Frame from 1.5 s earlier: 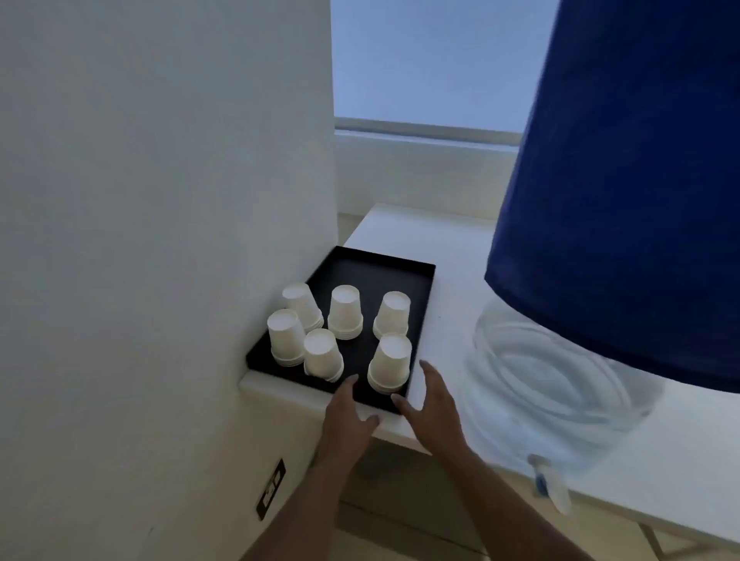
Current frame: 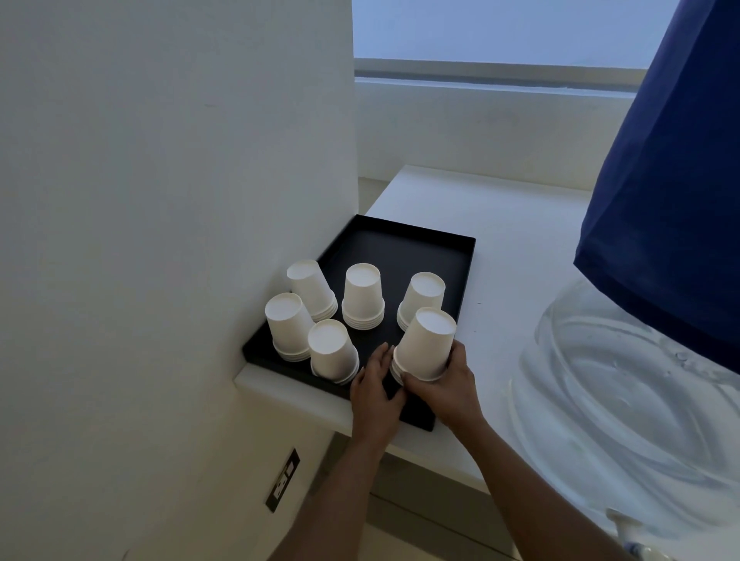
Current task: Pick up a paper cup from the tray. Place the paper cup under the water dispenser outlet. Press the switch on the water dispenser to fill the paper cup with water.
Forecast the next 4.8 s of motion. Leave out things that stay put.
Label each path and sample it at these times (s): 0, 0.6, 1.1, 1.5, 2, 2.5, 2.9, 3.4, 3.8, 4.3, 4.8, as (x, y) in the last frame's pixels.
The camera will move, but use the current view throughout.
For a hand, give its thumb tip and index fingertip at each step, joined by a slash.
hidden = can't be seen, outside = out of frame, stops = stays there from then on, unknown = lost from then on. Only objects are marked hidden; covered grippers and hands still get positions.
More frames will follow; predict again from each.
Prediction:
white paper cup: (425, 344) (424, 342) (418, 338) (447, 325) (493, 460) outside outside outside outside stops
white dispenser tap lever: (642, 551) (642, 551) (642, 551) (642, 551) (642, 551) (642, 551) (642, 551) (642, 551) outside (642, 543) (640, 534)
left hand: (406, 383)/(386, 341) (410, 382)/(386, 345) (407, 387)/(383, 345) (404, 390)/(379, 348) (441, 453)/(474, 470) outside outside outside/(668, 558) outside/(674, 556) (656, 559)/(663, 540) (641, 537)/(652, 538)
right hand: (399, 373)/(436, 335) (400, 373)/(437, 336) (393, 368)/(433, 328) (416, 355)/(456, 323) (439, 493)/(491, 451) outside outside outside outside outside outside

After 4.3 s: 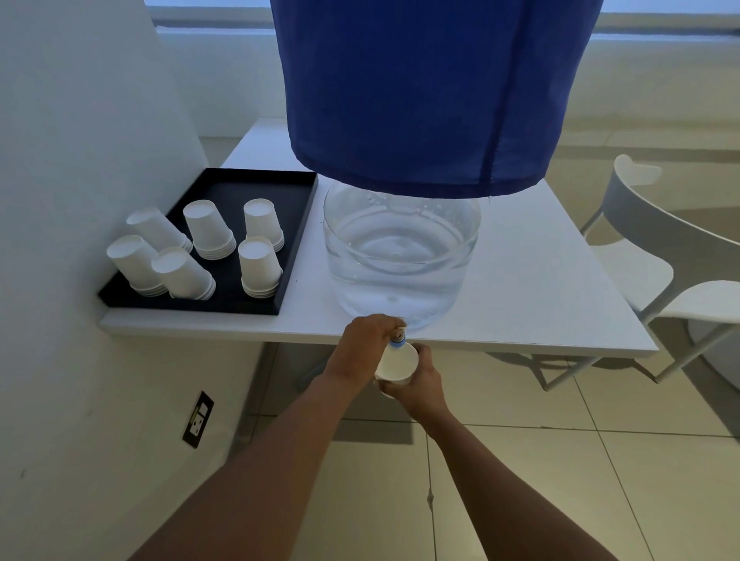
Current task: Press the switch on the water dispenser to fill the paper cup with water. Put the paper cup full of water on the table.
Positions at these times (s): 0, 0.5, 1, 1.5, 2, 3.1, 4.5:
white paper cup: (398, 365) (399, 366) (399, 366) (398, 367) (399, 368) (408, 393) (529, 288)
left hand: (392, 327)/(402, 319) (387, 320)/(398, 321) (390, 317)/(396, 318) (393, 316)/(397, 320) (397, 322)/(396, 318) (398, 426)/(381, 368) (522, 305)/(512, 277)
right hand: (375, 382)/(405, 346) (377, 383)/(407, 348) (377, 384)/(407, 347) (375, 384)/(405, 349) (375, 384)/(406, 349) (390, 407)/(423, 372) (510, 294)/(547, 277)

